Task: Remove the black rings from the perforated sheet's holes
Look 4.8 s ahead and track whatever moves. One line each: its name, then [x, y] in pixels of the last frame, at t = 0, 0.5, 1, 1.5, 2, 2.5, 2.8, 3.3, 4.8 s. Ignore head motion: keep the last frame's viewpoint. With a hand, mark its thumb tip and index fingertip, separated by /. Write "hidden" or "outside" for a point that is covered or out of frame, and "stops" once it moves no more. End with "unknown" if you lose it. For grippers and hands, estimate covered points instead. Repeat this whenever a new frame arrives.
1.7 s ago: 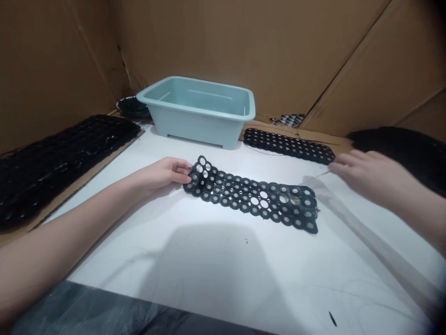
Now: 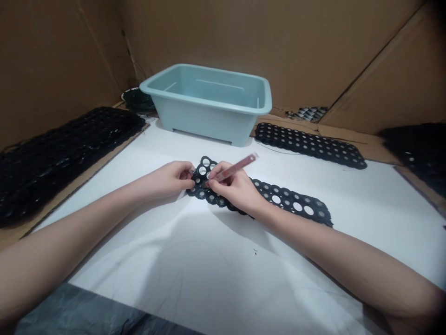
black perforated rubber sheet: [261, 195] [262, 197] [261, 196] [250, 203] [250, 201] [253, 201] [269, 197] [254, 199] [257, 204]
red craft knife: [231, 170] [238, 182] [229, 188] [255, 174] [256, 181] [255, 180] [244, 187] [254, 179] [275, 191]
left hand: [193, 184]/[194, 183] [198, 177]/[191, 183] [202, 179]/[196, 189] [207, 180]/[192, 185] [195, 170]/[196, 171] [173, 144]/[176, 147] [216, 175]/[219, 166] [200, 169]/[202, 165] [207, 186]/[215, 175]
right hand: [213, 182]/[212, 180] [211, 178]/[214, 182] [211, 182]/[211, 180] [231, 171]/[232, 174] [235, 177]/[237, 179] [236, 172]/[235, 173] [224, 173]/[224, 175] [233, 168]/[231, 171] [244, 179]/[246, 190]

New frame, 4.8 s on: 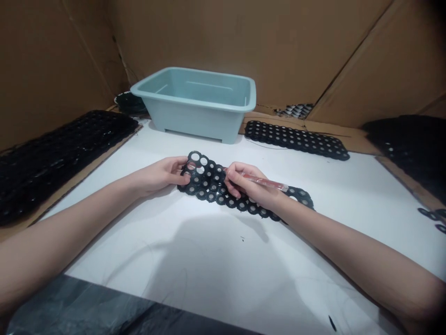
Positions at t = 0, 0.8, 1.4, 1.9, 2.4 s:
red craft knife: [256, 181] [244, 184] [239, 190] [233, 194] [227, 196]
left hand: [195, 180]/[204, 170] [192, 183]/[204, 171] [193, 183]/[197, 173] [198, 181]/[195, 171] [199, 186]/[197, 175]
right hand: [228, 171]/[232, 182] [216, 172]/[221, 192] [213, 185]/[212, 197] [210, 187]/[208, 188] [209, 187]/[207, 184]

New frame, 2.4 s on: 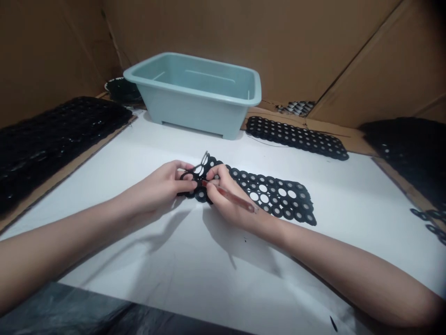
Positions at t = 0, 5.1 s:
black perforated rubber sheet: [249, 190] [238, 193]

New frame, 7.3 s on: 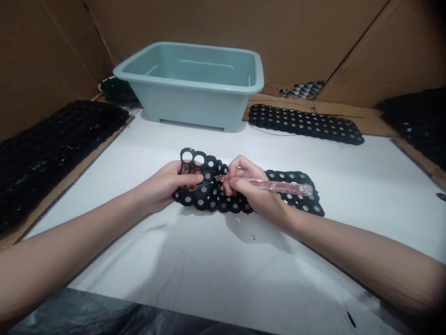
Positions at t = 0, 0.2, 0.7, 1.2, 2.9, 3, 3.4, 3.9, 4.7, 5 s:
black perforated rubber sheet: [244, 194] [246, 194] [252, 187] [242, 192] [244, 192] [244, 192] [244, 193] [244, 192] [247, 180] [248, 178]
red craft knife: [265, 185] [257, 188] [245, 192] [261, 194] hidden hidden hidden outside [225, 194] [224, 184]
left hand: [207, 177]/[203, 176] [204, 178]/[199, 181] [205, 181]/[199, 190] [210, 187]/[202, 190] [205, 186]/[209, 179] [204, 188]/[208, 180] [203, 189]/[209, 182] [198, 181]/[209, 178] [173, 178]/[188, 161] [168, 183]/[187, 163]
right hand: [232, 182]/[236, 179] [226, 184]/[227, 179] [220, 184]/[219, 178] [236, 175]/[225, 176] unknown

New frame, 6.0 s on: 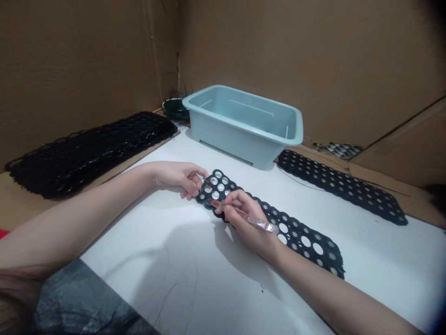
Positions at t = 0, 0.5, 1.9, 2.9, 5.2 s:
black perforated rubber sheet: [270, 220] [270, 220] [274, 223] [283, 228] [270, 225]
red craft knife: [244, 216] [246, 214] [246, 215] [252, 229] hidden
left hand: [198, 197]/[209, 188] [198, 199]/[198, 196] [205, 206]/[197, 198] [218, 219]/[207, 213] [216, 202]/[223, 199]

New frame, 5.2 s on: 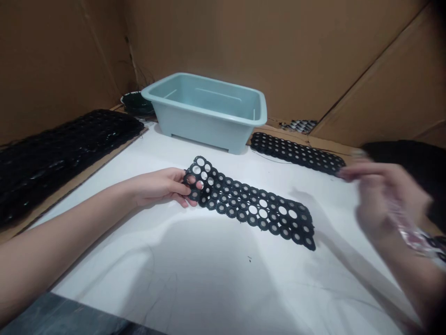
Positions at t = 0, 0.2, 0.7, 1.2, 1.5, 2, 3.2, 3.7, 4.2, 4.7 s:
black perforated rubber sheet: [247, 204] [248, 204] [251, 198] [251, 197] [252, 197] [256, 201] [245, 202] [237, 196] [243, 198] [235, 192]
red craft knife: hidden [285, 193] [240, 202] [235, 206] [235, 201] [229, 215] hidden hidden hidden [329, 221]
left hand: [195, 194]/[203, 190] [194, 195]/[202, 192] [193, 195]/[198, 193] [198, 195]/[195, 187] [197, 204]/[200, 193] [203, 207]/[210, 194] [199, 181]/[206, 176] [201, 183]/[206, 175] [206, 185]/[206, 179] [199, 177]/[200, 171]

